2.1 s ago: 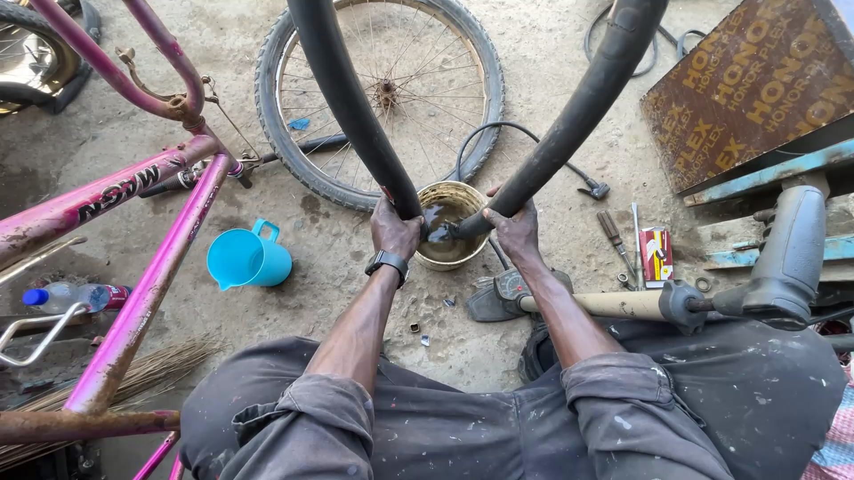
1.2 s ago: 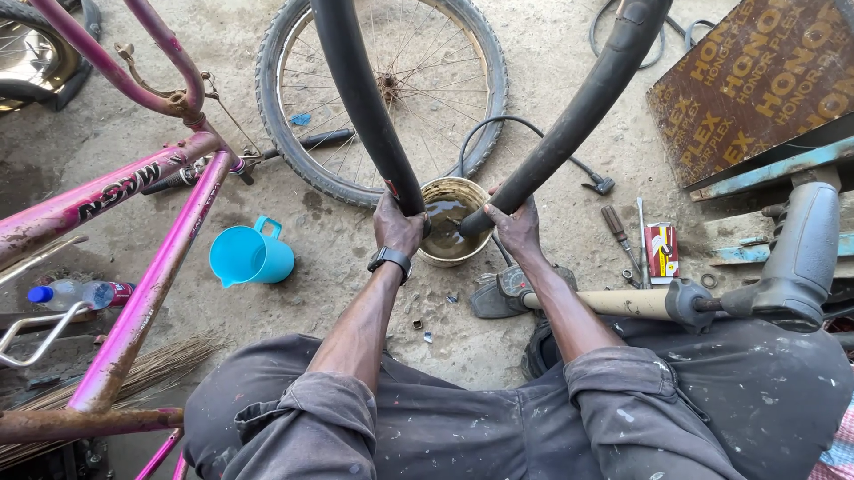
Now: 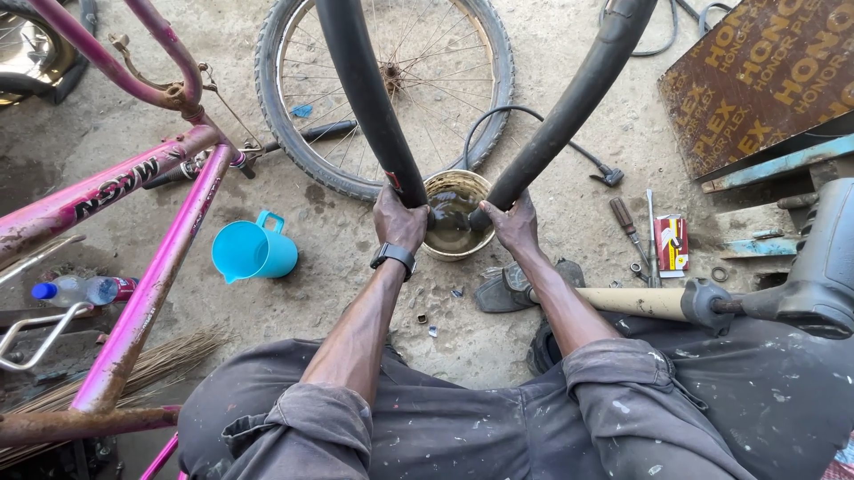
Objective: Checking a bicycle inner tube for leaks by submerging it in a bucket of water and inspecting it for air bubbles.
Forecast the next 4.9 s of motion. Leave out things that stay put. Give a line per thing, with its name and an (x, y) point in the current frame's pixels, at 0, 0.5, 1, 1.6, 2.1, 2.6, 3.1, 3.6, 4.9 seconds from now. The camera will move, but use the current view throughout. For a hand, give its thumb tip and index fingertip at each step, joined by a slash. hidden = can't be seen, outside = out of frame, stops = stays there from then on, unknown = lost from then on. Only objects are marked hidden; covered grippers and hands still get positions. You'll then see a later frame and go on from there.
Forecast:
black bicycle inner tube: (375, 115) (373, 112) (370, 111) (396, 106) (404, 101) (368, 105) (370, 103) (378, 100) (393, 94)
left hand: (427, 211)/(406, 192) (422, 206)/(400, 184) (413, 198)/(394, 176) (418, 204)/(388, 162) (416, 202)/(390, 160) (410, 195)/(372, 151) (410, 195)/(369, 151) (412, 191)/(377, 140) (417, 173)/(380, 121)
right hand: (481, 202)/(504, 190) (480, 204)/(503, 191) (474, 210)/(500, 194) (473, 213)/(497, 195) (507, 173)/(537, 165) (497, 184)/(522, 166) (489, 194)/(511, 180) (484, 197)/(508, 173) (473, 216)/(500, 206)

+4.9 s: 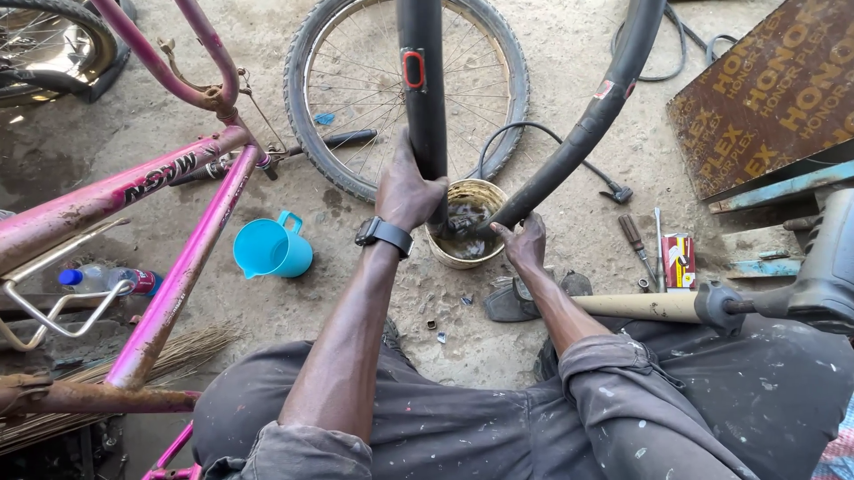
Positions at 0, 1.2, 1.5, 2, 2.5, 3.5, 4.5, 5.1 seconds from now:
black bicycle inner tube: (426, 107) (369, 110) (392, 109) (405, 101) (404, 102) (430, 107) (386, 108) (393, 104)
left hand: (449, 180)/(416, 130) (438, 204)/(417, 183) (441, 199)/(417, 175) (448, 199)/(425, 177) (451, 195)/(427, 172) (448, 200)/(429, 173) (434, 193)/(412, 173) (437, 193)/(416, 169)
right hand: (492, 227)/(518, 218) (501, 200)/(520, 184) (501, 208)/(519, 191) (500, 208)/(520, 191) (496, 212)/(517, 196) (506, 192)/(534, 175) (502, 214)/(525, 194) (500, 217)/(522, 201)

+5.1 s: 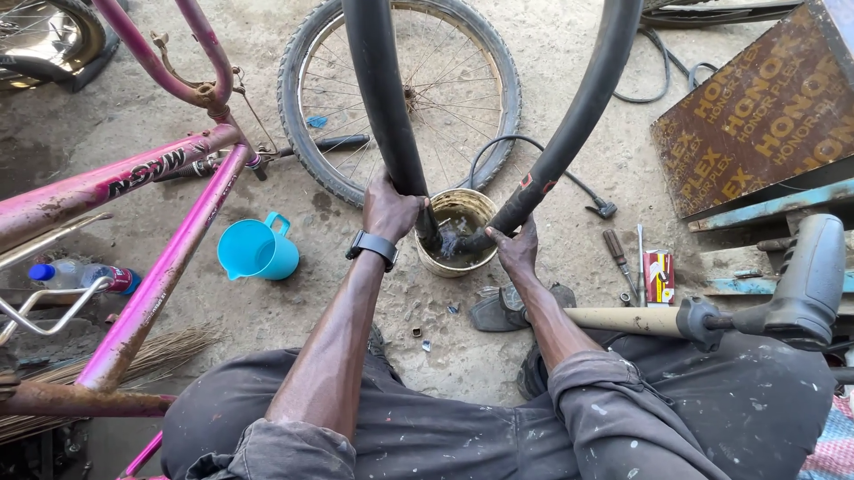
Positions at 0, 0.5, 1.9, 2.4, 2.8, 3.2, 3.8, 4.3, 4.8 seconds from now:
black bicycle inner tube: (387, 113) (402, 115) (441, 118) (365, 122) (376, 124) (384, 128) (364, 124) (386, 126) (392, 129)
left hand: (427, 203)/(407, 178) (432, 203)/(412, 179) (431, 232)/(431, 214) (430, 228)/(416, 210) (438, 232)/(422, 214) (441, 226)/(425, 208) (421, 214)/(405, 196) (428, 219)/(411, 199) (430, 217)/(415, 200)
right hand: (488, 229)/(510, 214) (487, 229)/(511, 214) (520, 176)/(546, 168) (498, 215)/(519, 191) (503, 217)/(524, 196) (506, 209)/(529, 189) (484, 226)/(506, 208) stops

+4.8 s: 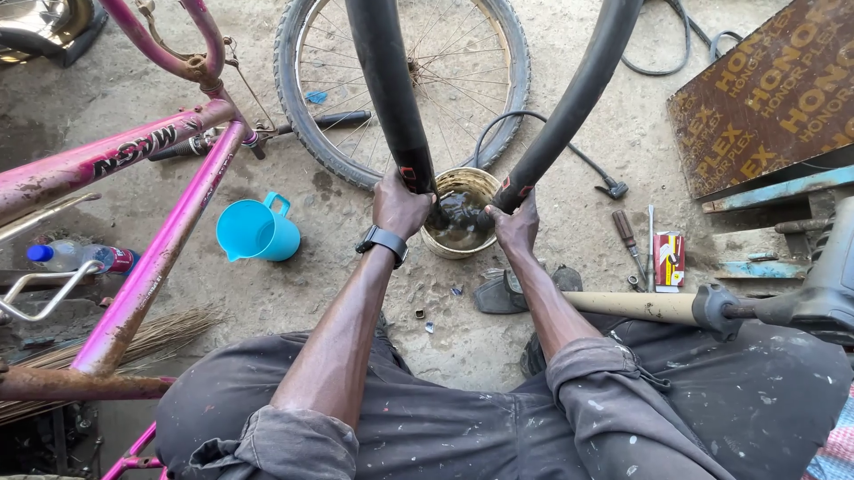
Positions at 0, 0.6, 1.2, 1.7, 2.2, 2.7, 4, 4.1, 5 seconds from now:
black bicycle inner tube: (394, 104) (400, 104) (398, 105) (367, 117) (390, 114) (423, 107) (425, 107) (426, 106) (399, 110)
left hand: (434, 198)/(418, 180) (436, 197)/(420, 180) (435, 197)/(419, 179) (438, 222)/(426, 208) (435, 212)/(424, 194) (442, 207)/(429, 185) (440, 199)/(425, 174) (439, 194)/(422, 171) (436, 199)/(417, 179)
right hand: (489, 210)/(515, 189) (489, 210)/(516, 189) (489, 207)/(514, 187) (497, 178)/(505, 183) (501, 188)/(516, 183) (497, 202)/(511, 198) (485, 212)/(500, 208) stops

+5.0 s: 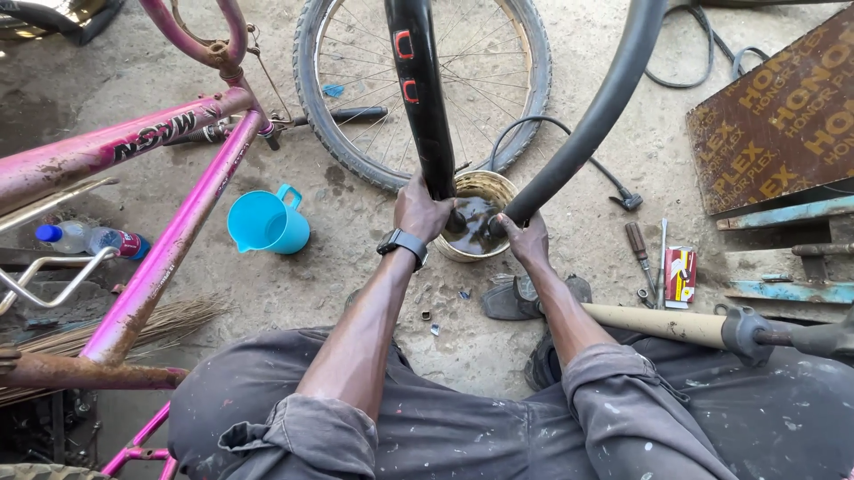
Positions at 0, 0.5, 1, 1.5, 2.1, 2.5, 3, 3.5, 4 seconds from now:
black bicycle inner tube: (424, 107) (424, 102) (445, 95) (442, 96) (466, 88) (444, 88) (454, 95) stops
left hand: (459, 200)/(440, 179) (458, 198)/(442, 178) (463, 195)/(445, 171) (469, 190)/(447, 166) (474, 181)/(451, 159) (472, 177)/(442, 154) (473, 193)/(454, 166) (470, 182)/(452, 148) (476, 190)/(456, 155)
right hand: (499, 215)/(516, 211) (527, 183)/(551, 171) (523, 210)/(539, 198) (511, 216)/(528, 204) (507, 218)/(531, 201) (506, 217)/(526, 204) (509, 214)/(530, 204) (534, 189)/(557, 165) (530, 200)/(549, 179)

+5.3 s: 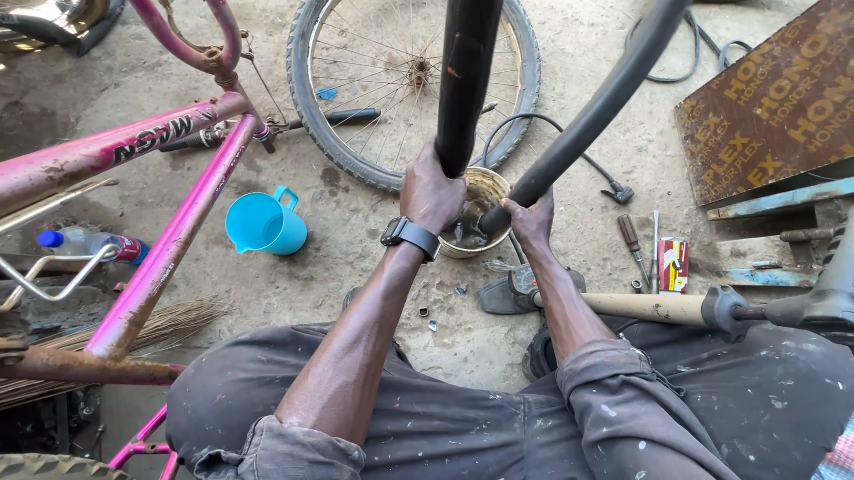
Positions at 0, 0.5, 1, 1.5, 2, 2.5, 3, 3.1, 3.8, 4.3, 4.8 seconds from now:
black bicycle inner tube: (462, 93) (463, 95) (459, 97) (455, 94) (451, 93) (453, 95) (453, 93) (454, 94) (453, 94) (463, 48) outside
left hand: (466, 180)/(444, 143) (466, 178)/(447, 146) (469, 177)/(448, 143) (472, 174)/(454, 147) (471, 175)/(453, 149) (472, 173)/(456, 149) (472, 174)/(455, 148) (471, 173)/(455, 148) (469, 173)/(454, 147) (471, 182)/(451, 151) (466, 215)/(444, 173)
right hand: (498, 201)/(519, 184) (500, 200)/(522, 183) (503, 200)/(525, 182) (510, 200)/(534, 182) (509, 199)/(533, 182) (508, 199)/(534, 179) (507, 199)/(535, 179) (506, 198)/(535, 178) (505, 196)/(534, 179) (517, 178)/(533, 173) (536, 170)/(574, 154)

